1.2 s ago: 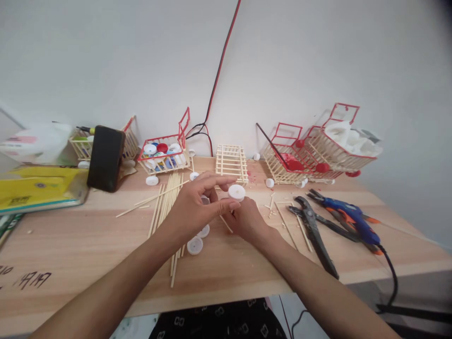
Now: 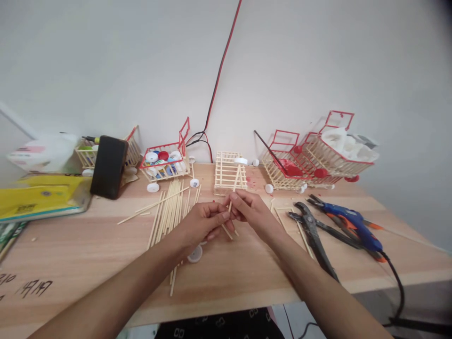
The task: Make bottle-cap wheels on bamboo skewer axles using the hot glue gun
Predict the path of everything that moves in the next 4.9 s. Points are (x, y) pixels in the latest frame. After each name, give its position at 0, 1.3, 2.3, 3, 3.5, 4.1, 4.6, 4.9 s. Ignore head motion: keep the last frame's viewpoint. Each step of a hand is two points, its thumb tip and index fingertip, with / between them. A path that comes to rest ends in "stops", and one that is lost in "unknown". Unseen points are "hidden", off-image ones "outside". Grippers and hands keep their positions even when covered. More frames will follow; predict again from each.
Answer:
bamboo skewer with white cap wheel: (235, 185) (221, 201) (210, 207) (213, 202) (217, 197) stops
left hand: (235, 214)/(233, 224) (205, 180)/(212, 183) (206, 181)/(214, 184) (203, 179)/(212, 177) (222, 203)/(224, 202) (222, 205)/(218, 207) stops
right hand: (229, 194)/(228, 208) (222, 207)/(223, 226) (211, 219)/(215, 234) (213, 215)/(214, 225) (216, 211)/(217, 218) (212, 219)/(216, 222) stops

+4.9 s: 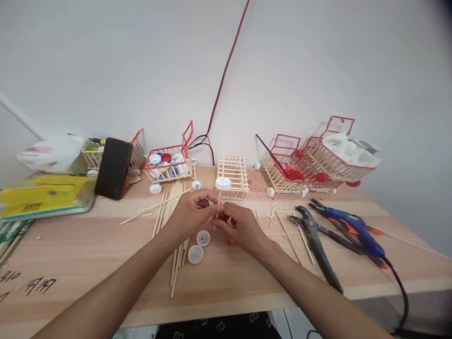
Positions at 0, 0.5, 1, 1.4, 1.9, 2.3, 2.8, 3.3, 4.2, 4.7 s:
bamboo skewer with white cap wheel: (220, 198) (217, 197) (220, 198) (219, 197) (227, 194) (228, 193) (227, 192) (228, 191) (238, 190) (239, 192)
white bottle cap with hole: hidden hidden hidden hidden (194, 210) (196, 208) (201, 212) (205, 216) (207, 218) (210, 209)
left hand: (224, 207)/(218, 209) (225, 204)/(215, 208) (225, 207)/(221, 211) (223, 206)/(220, 209) (201, 188)/(212, 194) (210, 198)/(213, 192) (223, 208)/(222, 202) (228, 219)/(228, 220) (223, 203)/(227, 202) (217, 212)/(222, 201)
right hand: (214, 221)/(218, 224) (216, 218)/(219, 226) (216, 218)/(218, 224) (217, 216)/(221, 224) (222, 208)/(225, 216) (223, 207)/(226, 218) (224, 207)/(225, 217) (223, 207)/(225, 216) (229, 200)/(234, 211) (229, 200)/(227, 202)

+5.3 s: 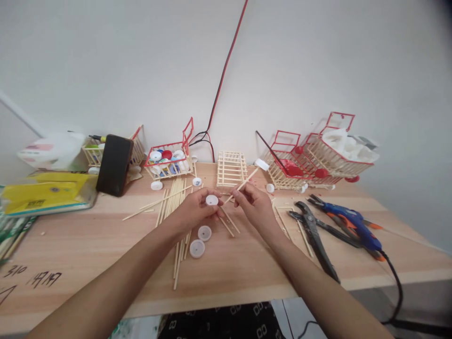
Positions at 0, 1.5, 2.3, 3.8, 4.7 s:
bamboo skewer with white cap wheel: (242, 185) (200, 181) (211, 191) (209, 188) (209, 188)
white bottle cap with hole: (212, 200) (217, 195) (223, 213) (227, 207) (225, 206)
left hand: (223, 208)/(223, 197) (227, 204)/(223, 194) (231, 224)/(232, 217) (231, 218)/(228, 210) (230, 216)/(228, 210)
right hand: (233, 191)/(234, 198) (245, 190)/(240, 196) (229, 222)/(218, 208) (386, 240)/(382, 249) unknown

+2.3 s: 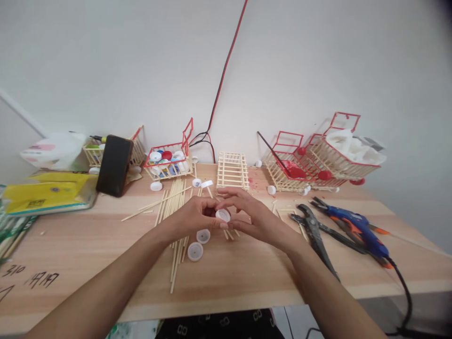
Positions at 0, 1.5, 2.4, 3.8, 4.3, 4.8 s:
white bottle cap with hole: (222, 216) (226, 210) (224, 208) (227, 211) (235, 217) (234, 213)
blue hot glue gun: (357, 221) (357, 221) hidden (310, 203) (318, 187) (266, 179)
long translucent glue stick: (412, 242) (412, 242) hidden hidden hidden (353, 222)
left hand: (230, 227)/(231, 220) (230, 221)/(228, 213) (229, 218)/(227, 212) (230, 221)/(230, 212) (239, 229)/(238, 219) (238, 225)/(239, 211)
right hand: (228, 225)/(217, 210) (394, 247)/(390, 256) unknown

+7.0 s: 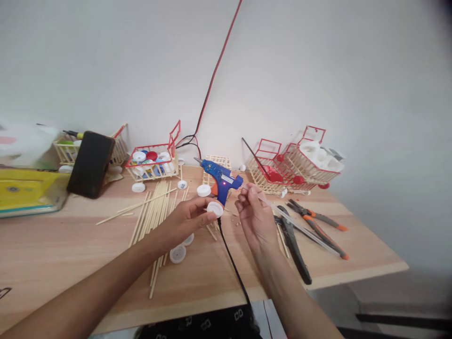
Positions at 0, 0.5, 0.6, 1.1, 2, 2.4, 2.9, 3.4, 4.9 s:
white bottle cap with hole: (215, 209) (218, 214) (216, 215) (203, 207) (209, 216) (202, 219) (202, 223) (204, 223) (202, 215)
blue hot glue gun: (222, 178) (230, 187) (231, 187) (235, 186) (215, 192) (210, 191) (211, 199) (214, 198) (222, 196)
long translucent glue stick: (290, 218) (290, 220) (289, 219) (287, 217) (270, 211) (280, 209) (330, 239) (308, 226) (265, 217)
left hand: (219, 214)/(222, 213) (221, 222)/(224, 216) (221, 221)/(222, 218) (212, 213)/(210, 214) (229, 220)/(223, 216) (225, 216)/(222, 214) (226, 227)/(223, 225) (226, 227)/(222, 225) (222, 222)/(218, 216)
right hand: (251, 189)/(251, 189) (259, 189)/(257, 192) (261, 189)/(259, 192) (264, 189)/(263, 190) (249, 190)/(245, 192) (245, 192)/(242, 190) (245, 201)/(245, 201) (243, 199)/(239, 214) (223, 201)/(207, 201)

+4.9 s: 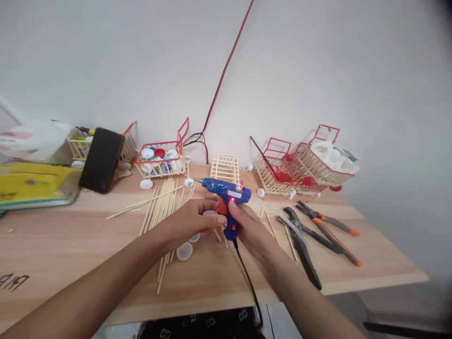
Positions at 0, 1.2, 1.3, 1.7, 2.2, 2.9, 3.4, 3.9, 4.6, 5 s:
white bottle cap with hole: (209, 214) (201, 195) (201, 194) (202, 197) (203, 199) (203, 198) (202, 199) stops
blue hot glue gun: (230, 195) (242, 197) (240, 198) (236, 201) (235, 202) (235, 202) (236, 202) (235, 203) stops
long translucent glue stick: (275, 218) (314, 206) (314, 207) (308, 209) (307, 210) (307, 209) (307, 210) (305, 211) (302, 212) (301, 213)
left hand: (230, 222)/(225, 216) (207, 201)/(208, 191) (207, 200)/(208, 191) (206, 202)/(208, 192) (208, 203)/(210, 194) (208, 202)/(210, 195) (208, 201)/(209, 194) (208, 201)/(208, 197) (207, 203)/(208, 199) (205, 203)/(208, 200)
right hand: (231, 200)/(215, 200) (239, 204)/(237, 218) (238, 205)/(237, 219) (233, 209)/(234, 222) (232, 209)/(232, 218) (232, 208)/(236, 218) (233, 209)/(235, 219) (231, 209)/(230, 211) (230, 211)/(228, 209) (229, 212)/(227, 207)

